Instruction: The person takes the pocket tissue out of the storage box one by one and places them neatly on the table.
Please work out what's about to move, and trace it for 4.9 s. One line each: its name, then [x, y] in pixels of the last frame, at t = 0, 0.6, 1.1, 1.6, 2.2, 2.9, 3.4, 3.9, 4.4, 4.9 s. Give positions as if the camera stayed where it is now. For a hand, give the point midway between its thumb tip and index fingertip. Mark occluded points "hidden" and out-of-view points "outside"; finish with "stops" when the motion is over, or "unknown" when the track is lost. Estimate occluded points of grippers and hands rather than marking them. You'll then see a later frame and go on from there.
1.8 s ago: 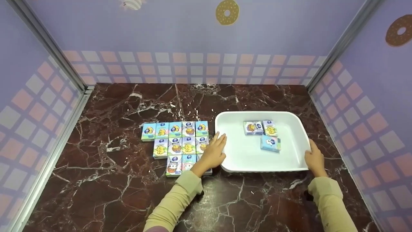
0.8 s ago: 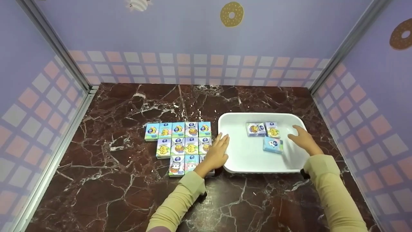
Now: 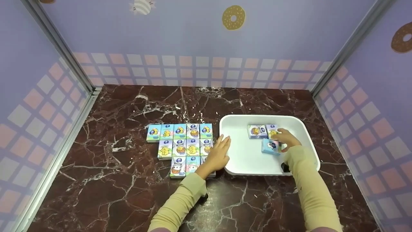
blue tissue pack with white cartoon: [271, 147] [260, 148] [252, 149] stops
purple tissue pack with orange cartoon: [257, 131] [246, 132] [238, 132] stops
purple tissue pack with yellow cartoon: [272, 132] [261, 132] [253, 133] stops
left hand: [225, 144] [226, 144] [225, 144] [226, 144] [226, 144] [225, 144] [226, 144] [238, 143] [248, 147] [249, 145]
right hand: [272, 131] [261, 132] [253, 134] [265, 129] [294, 133] [308, 147] stops

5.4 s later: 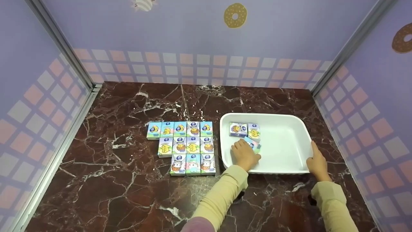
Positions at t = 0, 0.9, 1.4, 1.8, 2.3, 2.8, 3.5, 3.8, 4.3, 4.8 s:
blue tissue pack with white cartoon: [252, 145] [252, 149] [253, 149] [254, 148] [248, 148] [229, 147] [194, 145] [181, 145] [165, 145] [153, 146]
left hand: [248, 144] [246, 149] [247, 149] [247, 147] [241, 147] [222, 146] [189, 142] [178, 142] [161, 142] [151, 143]

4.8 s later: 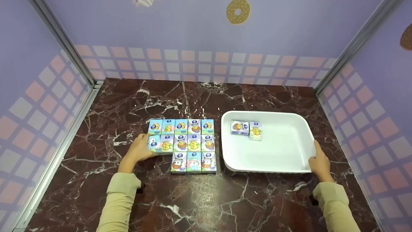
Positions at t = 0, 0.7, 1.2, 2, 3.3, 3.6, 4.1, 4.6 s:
left hand: [152, 140] [146, 143] [147, 142] [155, 138] [226, 130] [232, 129] [235, 128] [237, 134]

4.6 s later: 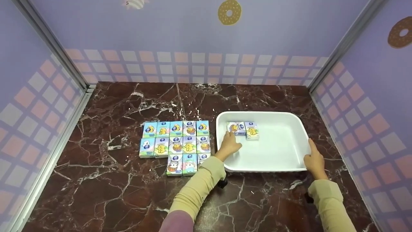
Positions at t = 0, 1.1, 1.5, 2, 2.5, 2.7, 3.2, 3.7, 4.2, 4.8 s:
purple tissue pack with orange cartoon: [236, 128] [242, 132] [242, 132] [243, 132] [242, 132] [243, 133] [244, 134] [244, 140] [247, 139] [237, 143]

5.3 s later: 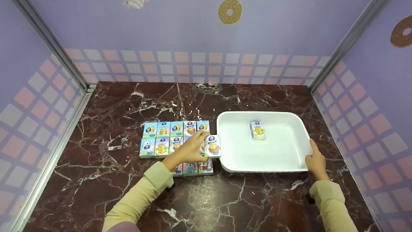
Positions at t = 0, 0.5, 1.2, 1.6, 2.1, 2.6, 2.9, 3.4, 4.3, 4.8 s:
purple tissue pack with orange cartoon: [212, 146] [195, 152] [166, 157] [158, 163] [159, 166] stops
left hand: [207, 144] [189, 150] [161, 154] [152, 160] [154, 163] [156, 163] [158, 163] [174, 158] [217, 150] [235, 141]

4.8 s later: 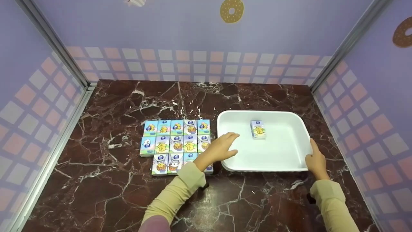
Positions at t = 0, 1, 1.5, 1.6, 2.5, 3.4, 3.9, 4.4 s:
left hand: [236, 140] [247, 127] [248, 126] [248, 126] [246, 129] [229, 130] stops
right hand: [310, 144] [310, 144] [310, 144] [310, 144] [310, 144] [310, 144] [309, 145] [292, 130]

